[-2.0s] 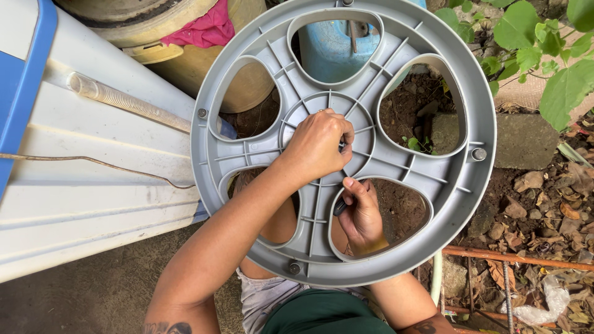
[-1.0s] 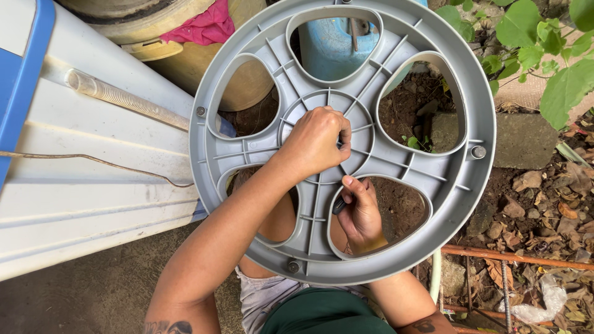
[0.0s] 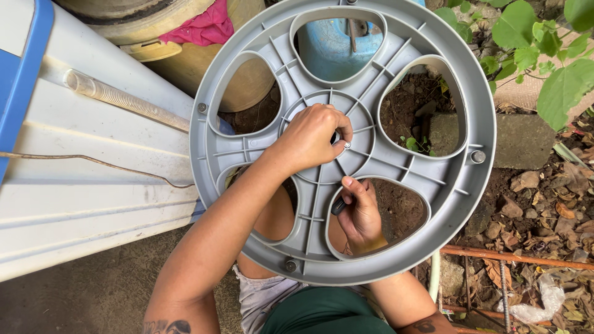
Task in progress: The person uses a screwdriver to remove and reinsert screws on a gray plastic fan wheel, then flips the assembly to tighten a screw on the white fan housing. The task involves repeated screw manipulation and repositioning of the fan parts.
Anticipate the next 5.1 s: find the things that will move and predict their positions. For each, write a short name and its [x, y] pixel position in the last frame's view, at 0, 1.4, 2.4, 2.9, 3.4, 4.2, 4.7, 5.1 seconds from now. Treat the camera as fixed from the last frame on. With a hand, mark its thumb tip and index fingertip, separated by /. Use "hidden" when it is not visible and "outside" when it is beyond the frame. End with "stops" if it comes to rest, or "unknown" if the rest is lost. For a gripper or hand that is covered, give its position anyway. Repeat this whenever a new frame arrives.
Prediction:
gray plastic fan wheel: [339, 139] [340, 140] [339, 144] [338, 143] [339, 144] [340, 143] [340, 144] [339, 151]
left hand: [341, 143]/[343, 139] [345, 144]/[345, 140] [342, 146]/[343, 145] [345, 150]/[343, 145] [343, 150]/[344, 145] [342, 150]/[345, 146] [340, 154]/[342, 146] [331, 135]/[338, 124]
right hand: [349, 180]/[359, 187] [350, 181]/[357, 186] [349, 185]/[357, 191] [348, 186]/[358, 194] [349, 185]/[358, 193] [349, 186]/[357, 194] [348, 187]/[356, 193] [350, 197]/[358, 201]

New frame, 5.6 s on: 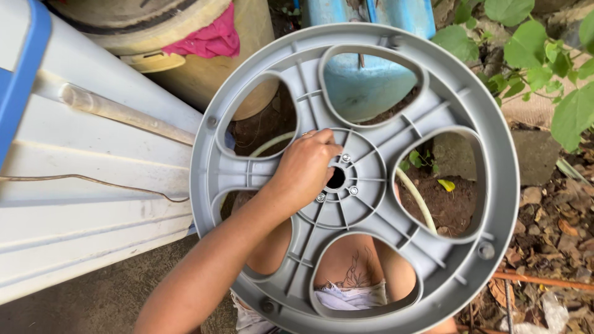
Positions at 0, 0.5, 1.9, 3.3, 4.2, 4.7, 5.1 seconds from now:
gray plastic fan wheel: [345, 178] [351, 182] [346, 181] [338, 189] [341, 171] [334, 157] [320, 131]
black-handled screwdriver: hidden hidden [355, 238] [349, 244] hidden hidden [337, 172]
left hand: [329, 172]/[340, 154] [347, 173]/[361, 172] [353, 183]/[356, 178] [345, 192]/[343, 190] [347, 179]/[351, 167] [340, 170]/[337, 158] [326, 121]/[336, 117]
right hand: [420, 197]/[402, 183] [392, 214]/[384, 210] [369, 226]/[369, 227] [361, 232]/[359, 225] [363, 189]/[359, 184] [353, 179]/[353, 174] [343, 162]/[337, 158]

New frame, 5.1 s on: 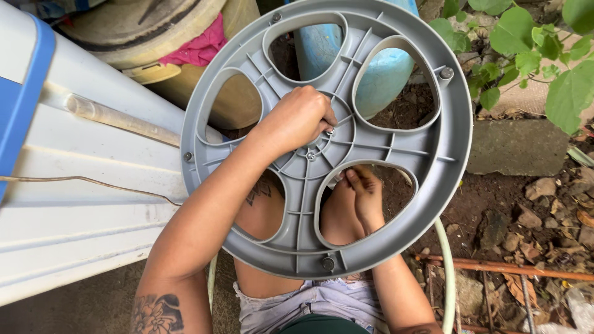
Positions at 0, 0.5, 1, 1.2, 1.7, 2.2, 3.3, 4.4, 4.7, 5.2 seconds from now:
gray plastic fan wheel: [321, 136] [308, 116] [315, 129] [330, 141] [330, 141] [328, 136] [338, 150] [346, 155] stops
left hand: [326, 126]/[336, 121] [314, 108]/[319, 101] [319, 123]/[327, 115] [334, 135]/[341, 131] [335, 132]/[338, 129] [322, 124]/[331, 123] [335, 139]/[341, 137] [340, 144]/[342, 146] [337, 143]/[338, 146] [334, 145]/[340, 146]
right hand: [346, 166]/[341, 162] [315, 132]/[328, 110] [325, 129]/[332, 121] [336, 132]/[336, 122] [346, 133]/[339, 120] [346, 127]/[336, 119] [339, 144]/[347, 128] [350, 141]/[344, 128] [352, 136]/[344, 123] [353, 142]/[343, 128]

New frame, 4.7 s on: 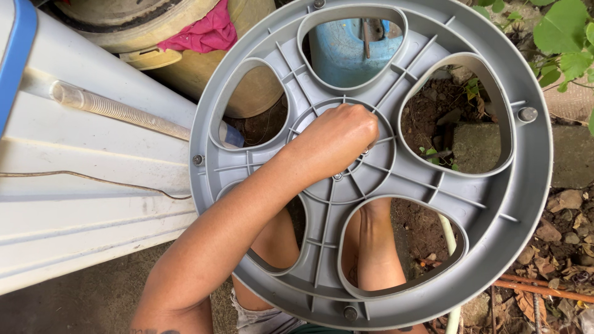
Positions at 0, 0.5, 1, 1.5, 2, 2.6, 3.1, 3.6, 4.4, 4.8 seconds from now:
gray plastic fan wheel: [360, 156] [360, 156] [360, 158] [350, 152] [332, 145] [364, 168] [383, 184] [385, 182] [380, 179] [380, 178]
black-handled screwdriver: hidden hidden hidden hidden hidden outside [453, 185] [463, 187] [447, 177] [482, 179]
left hand: [351, 141]/[351, 144] [348, 143]/[354, 144] [347, 144]/[364, 143] [343, 145]/[348, 145] [330, 145]/[332, 133] [362, 174]/[367, 159] [387, 194]/[397, 182] [387, 191]/[397, 180] [383, 189]/[391, 174] [382, 187]/[392, 170]
right hand: [368, 134]/[360, 119] [368, 140]/[359, 124] [380, 152]/[369, 135] [379, 175]/[374, 163] [365, 175]/[361, 169] [577, 206]/[593, 199] [442, 190]/[461, 181] [456, 188]/[467, 180] [444, 182]/[447, 171] [454, 174]/[451, 166]

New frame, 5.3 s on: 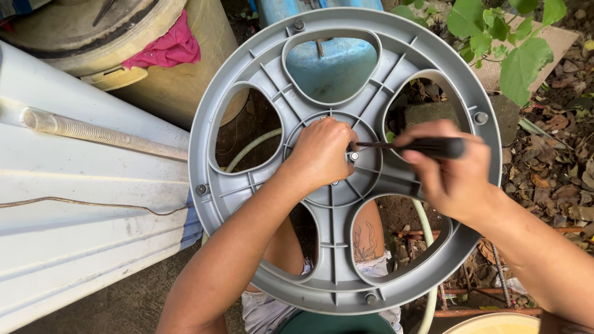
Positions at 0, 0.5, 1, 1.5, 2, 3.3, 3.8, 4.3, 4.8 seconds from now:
gray plastic fan wheel: [343, 161] [342, 160] [338, 158] [308, 136] [313, 140] [294, 123] [296, 124] [291, 126] [265, 119]
black-handled screwdriver: [422, 147] [388, 146] [554, 123] [347, 172] hidden [340, 156] [332, 151] [330, 150] [310, 148]
left hand: [348, 167]/[352, 151] [344, 168]/[351, 152] [339, 162]/[342, 154] [311, 143]/[315, 130] [314, 149]/[322, 128] [296, 129]/[301, 113] [297, 127]/[301, 110] [289, 131]/[294, 116] [270, 121]/[272, 109]
right hand: [400, 146]/[397, 140] [386, 152]/[384, 144] [513, 144]/[506, 139] [339, 167]/[338, 156] [344, 145]/[335, 140] [327, 150]/[329, 137] [313, 136]/[313, 137] [312, 137]/[312, 139] [300, 139]/[298, 131]

